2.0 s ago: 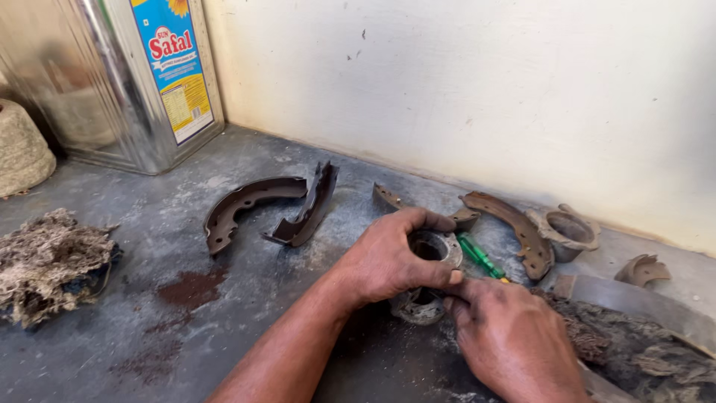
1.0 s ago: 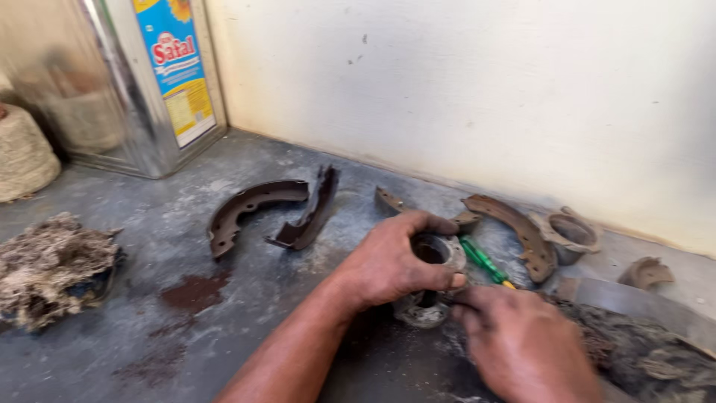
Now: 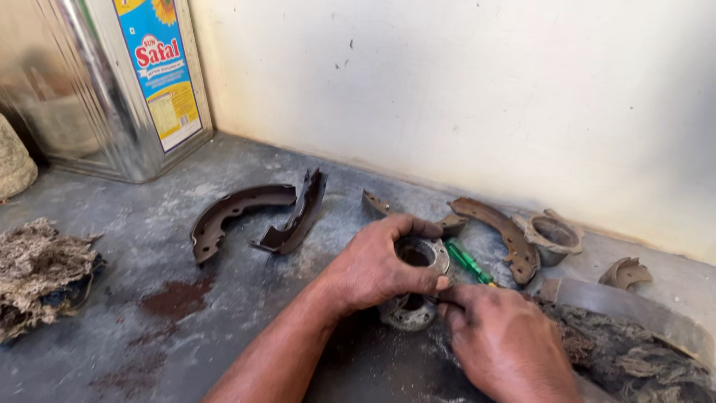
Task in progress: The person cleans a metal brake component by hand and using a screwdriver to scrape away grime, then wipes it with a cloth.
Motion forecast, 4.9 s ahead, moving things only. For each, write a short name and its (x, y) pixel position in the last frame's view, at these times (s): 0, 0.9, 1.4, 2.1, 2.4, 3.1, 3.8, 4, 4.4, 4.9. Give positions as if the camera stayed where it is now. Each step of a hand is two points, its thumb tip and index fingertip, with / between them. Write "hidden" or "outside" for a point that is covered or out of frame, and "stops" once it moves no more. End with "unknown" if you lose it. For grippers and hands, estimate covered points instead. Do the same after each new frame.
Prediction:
flat grey metal scraper blade: (442, 301) (465, 298) (451, 314) (453, 316) (461, 315) (450, 320) stops
right hand: (445, 314)/(451, 308) (466, 314)/(470, 288) (448, 328)/(446, 324) (449, 328)/(445, 321) (451, 331)/(449, 321) (452, 338)/(449, 330) (453, 333)/(455, 316) (455, 337)/(456, 324) (452, 334)/(450, 321) (451, 335)/(450, 320)

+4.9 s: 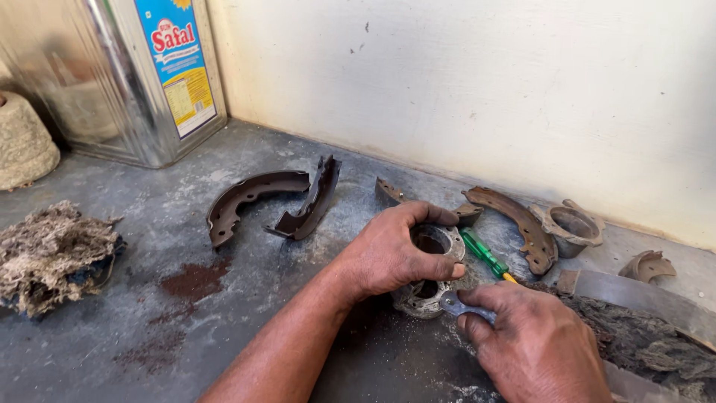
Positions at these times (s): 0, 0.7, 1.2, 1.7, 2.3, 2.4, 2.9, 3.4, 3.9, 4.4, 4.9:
flat grey metal scraper blade: (464, 309) (443, 319) (449, 313) (417, 310) (417, 310) (417, 305) (455, 296) (445, 330) (440, 331) (435, 321) (446, 300)
left hand: (461, 277)/(448, 220) (459, 280)/(446, 222) (456, 281)/(444, 223) (457, 272)/(448, 221) (463, 270)/(449, 216) (461, 268)/(451, 216) (469, 270)/(445, 219) (479, 261)/(447, 213) (479, 268)/(445, 220) (470, 260)/(438, 213) (469, 262)/(438, 214)
right hand: (463, 323)/(463, 309) (448, 329)/(444, 320) (463, 331)/(463, 326) (431, 322)/(432, 309) (433, 324)/(437, 311) (431, 327)/(434, 316) (461, 308)/(463, 293) (436, 334)/(443, 313) (428, 337)/(428, 316) (435, 334)/(441, 312) (439, 312)/(444, 302)

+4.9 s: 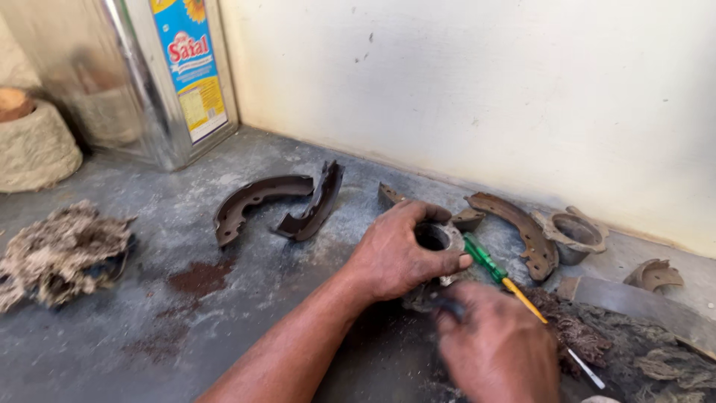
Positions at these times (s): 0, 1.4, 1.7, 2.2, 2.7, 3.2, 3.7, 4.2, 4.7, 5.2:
flat grey metal scraper blade: (445, 305) (440, 312) (461, 310) (479, 306) (499, 318) (464, 323) (457, 322) (451, 329) (440, 325) (442, 315)
left hand: (466, 267)/(437, 220) (467, 267)/(440, 222) (461, 267)/(440, 218) (441, 219)/(445, 224) (423, 200)/(435, 223) (437, 222)/(438, 220) (436, 222)/(438, 219) (435, 225)/(435, 221) (438, 223)/(439, 220) (440, 222)/(442, 218)
right hand: (438, 316)/(444, 306) (441, 325)/(445, 304) (460, 327)/(464, 308) (468, 319)/(458, 293) (484, 337)/(489, 306) (456, 343)/(459, 330) (450, 343)/(455, 326) (439, 343)/(444, 327) (440, 346)/(447, 332) (443, 328)/(450, 309)

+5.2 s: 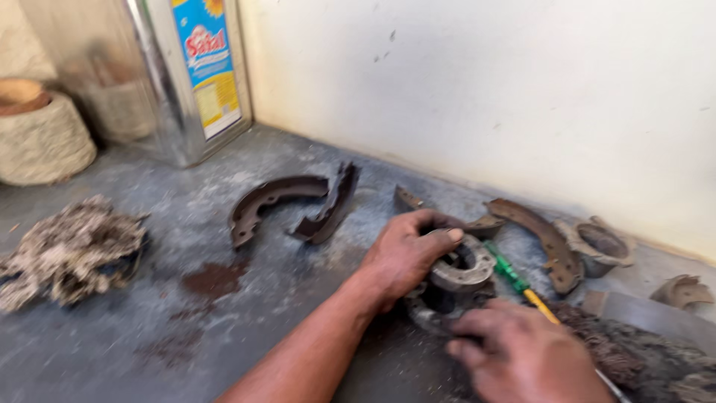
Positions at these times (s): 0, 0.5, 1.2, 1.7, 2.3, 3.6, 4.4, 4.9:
flat grey metal scraper blade: (453, 330) (427, 324) (438, 329) (456, 333) (432, 322) (429, 321) (424, 317) (422, 318)
right hand: (454, 345)/(461, 324) (438, 338)/(443, 319) (447, 341)/(452, 314) (476, 363)/(467, 336) (467, 348)/(458, 325) (449, 347)/(440, 322) (444, 343)/(436, 320) (451, 348)/(445, 323)

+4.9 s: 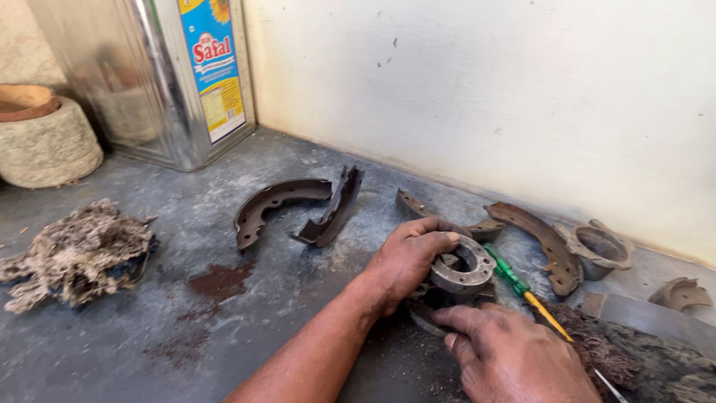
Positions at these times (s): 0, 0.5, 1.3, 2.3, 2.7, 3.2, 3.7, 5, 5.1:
flat grey metal scraper blade: (428, 318) (429, 322) (459, 323) (474, 341) (457, 333) (492, 308) (475, 325) (515, 292) (513, 286)
left hand: (453, 236)/(466, 241) (451, 236)/(462, 241) (451, 240)/(468, 242) (459, 234)/(471, 239) (460, 232)/(473, 235) (422, 206)/(441, 227) (482, 236)/(464, 228) (440, 250)/(447, 238) (439, 251)/(450, 236)
right hand: (457, 349)/(451, 323) (452, 356)/(444, 329) (469, 342)/(464, 324) (498, 371)/(488, 343) (486, 364)/(477, 345) (505, 337)/(501, 317) (483, 345)/(479, 321) (517, 307)/(518, 283) (518, 310)/(523, 286)

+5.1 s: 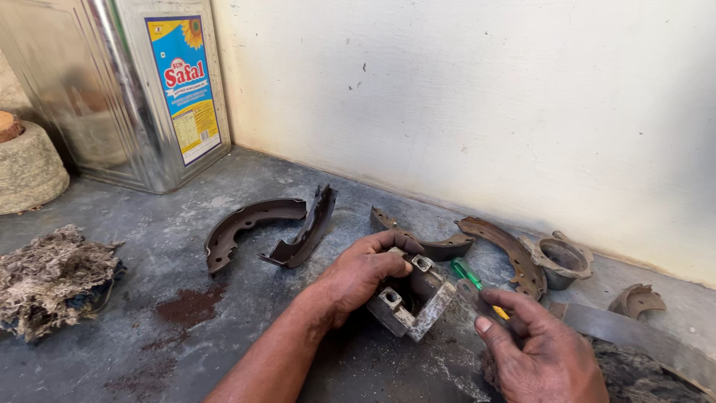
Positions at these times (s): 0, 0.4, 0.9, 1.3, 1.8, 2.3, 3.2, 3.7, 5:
flat grey metal scraper blade: (478, 301) (484, 304) (474, 302) (476, 304) (462, 300) (453, 315) (471, 304) (482, 311) (435, 334)
right hand: (482, 325)/(488, 301) (484, 326)/(494, 304) (478, 333)/(482, 311) (479, 329)/(483, 311) (461, 316)/(469, 291) (451, 335)/(458, 310) (473, 333)/(477, 315) (470, 320)/(481, 293) (443, 353)/(446, 329)

